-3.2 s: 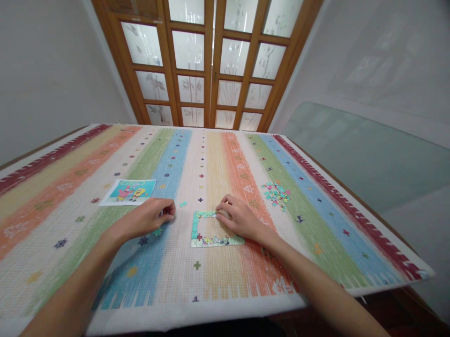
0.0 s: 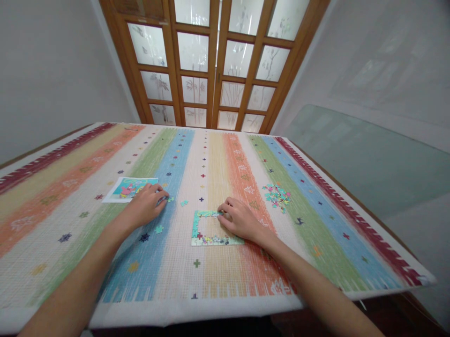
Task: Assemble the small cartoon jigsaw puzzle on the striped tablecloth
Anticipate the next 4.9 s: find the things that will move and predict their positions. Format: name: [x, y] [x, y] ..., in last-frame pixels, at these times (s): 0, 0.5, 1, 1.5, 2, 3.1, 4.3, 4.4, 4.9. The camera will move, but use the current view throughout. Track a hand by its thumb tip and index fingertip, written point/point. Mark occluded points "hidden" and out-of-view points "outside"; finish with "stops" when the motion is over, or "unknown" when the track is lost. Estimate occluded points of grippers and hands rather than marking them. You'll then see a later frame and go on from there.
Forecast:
turquoise puzzle edge piece: [170, 199] [174, 204] [177, 209] [204, 221] [210, 225] [226, 213] stops
turquoise puzzle edge piece: [159, 229] [159, 229] [159, 229] hidden hidden [158, 227] [177, 212] stops
left hand: [165, 201]/[168, 201] [171, 205]/[171, 207] [176, 208]/[172, 208] [203, 221]/[198, 222] [210, 224]/[204, 222] [165, 227]/[159, 221] [177, 214]/[177, 214] stops
right hand: [221, 217]/[219, 215] [228, 207]/[227, 210] [232, 206]/[229, 208] [214, 226]/[211, 219] [212, 233]/[208, 222] [227, 218]/[225, 212] stops

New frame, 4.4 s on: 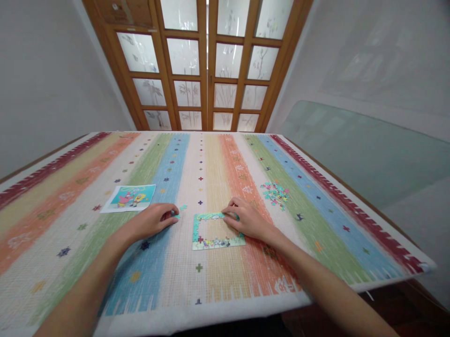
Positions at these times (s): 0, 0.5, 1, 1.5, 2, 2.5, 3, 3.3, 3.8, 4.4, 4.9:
turquoise puzzle edge piece: [176, 217] [177, 217] [181, 217] [210, 225] [214, 222] [228, 213] [228, 214] [228, 214] [228, 215] hidden hidden
turquoise puzzle edge piece: [184, 208] [184, 208] [184, 208] [184, 208] [184, 208] [183, 207] [182, 207] [183, 207] [183, 207] [204, 217] [209, 232]
left hand: [177, 219]/[178, 217] [176, 221]/[177, 217] [181, 217]/[179, 219] [209, 225]/[209, 226] [211, 227]/[211, 228] [185, 210]/[188, 206] [184, 210]/[185, 207] [184, 210]/[186, 208] [184, 209]/[185, 210] [201, 220]/[201, 218] [208, 227]/[209, 216]
right hand: [226, 218]/[222, 216] [226, 217]/[221, 215] [226, 214]/[222, 214] [215, 227]/[215, 227] [217, 223]/[218, 225] [231, 213]/[227, 213] [230, 214]/[226, 215] [229, 214]/[226, 216] [229, 214]/[226, 217] [217, 224]/[213, 222] [211, 238]/[211, 234]

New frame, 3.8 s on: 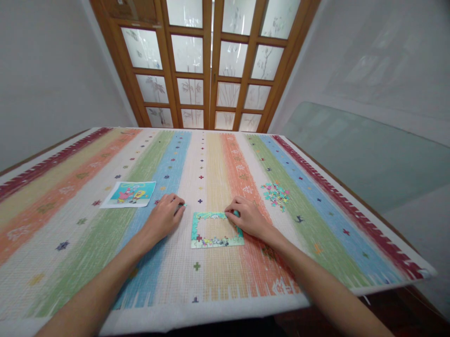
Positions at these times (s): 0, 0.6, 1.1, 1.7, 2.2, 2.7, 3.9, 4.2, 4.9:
turquoise puzzle edge piece: [183, 205] [203, 216] [208, 230] [209, 233] [227, 216] [234, 214] [236, 210] [234, 214] [233, 215]
left hand: [183, 207]/[184, 207] [201, 218]/[201, 217] [208, 226]/[208, 214] [210, 226]/[210, 216] [202, 217]/[203, 216] [196, 219]/[199, 221] [207, 235]/[214, 223] stops
right hand: [228, 213]/[226, 216] [216, 223]/[212, 220] [210, 237]/[210, 232] [212, 240]/[212, 240] [223, 226]/[223, 222] [231, 220]/[232, 217] [237, 213]/[235, 210] [233, 217]/[234, 214] [232, 217]/[232, 219]

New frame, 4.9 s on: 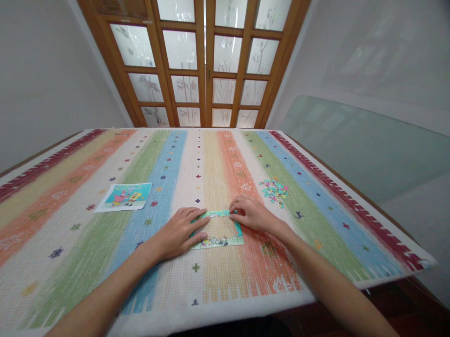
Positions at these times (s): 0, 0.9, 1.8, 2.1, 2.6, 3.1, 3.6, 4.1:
partly assembled puzzle border: [217, 229] [214, 229] [215, 217] stops
left hand: [206, 236]/[212, 222] [199, 257]/[208, 212] [195, 233]/[199, 209] [194, 234]/[199, 208] [193, 235]/[198, 206] [192, 232]/[196, 212] [194, 227]/[196, 215] [195, 232]/[196, 212]
right hand: [230, 216]/[231, 218] [239, 242]/[228, 214] [239, 229]/[232, 207] [236, 221]/[231, 208] [233, 223]/[226, 200] [236, 234]/[224, 204] [237, 232]/[227, 203] [238, 230]/[233, 198]

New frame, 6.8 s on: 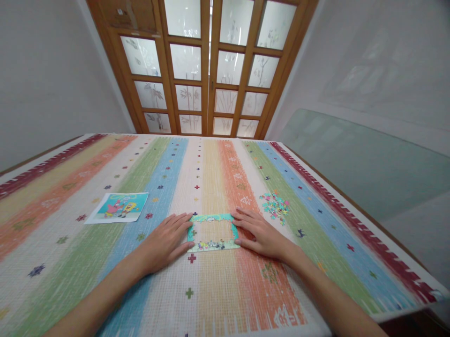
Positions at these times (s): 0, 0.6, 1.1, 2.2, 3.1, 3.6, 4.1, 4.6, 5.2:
pale multicolored puzzle piece: hidden hidden hidden [279, 201] [275, 199] [232, 219] [210, 223] stops
right hand: [237, 244]/[230, 225] [237, 240]/[229, 226] [251, 212]/[250, 217] [278, 205]/[273, 202] [275, 201]/[275, 200] [233, 219]/[233, 221] [212, 224]/[210, 225] stops

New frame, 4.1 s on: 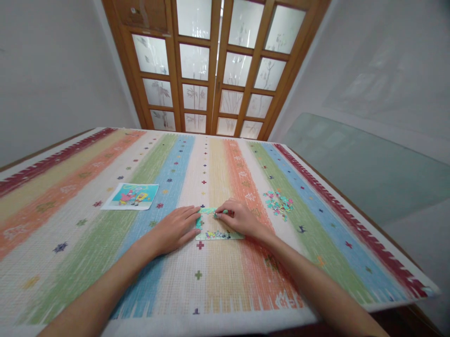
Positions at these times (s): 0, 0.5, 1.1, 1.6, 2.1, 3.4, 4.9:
right hand: [218, 216]/[216, 217] [218, 216]/[215, 216] [219, 218]/[217, 217] [218, 217]/[217, 217] [217, 217]/[217, 218] [260, 191]/[255, 191] [285, 200]/[284, 202]

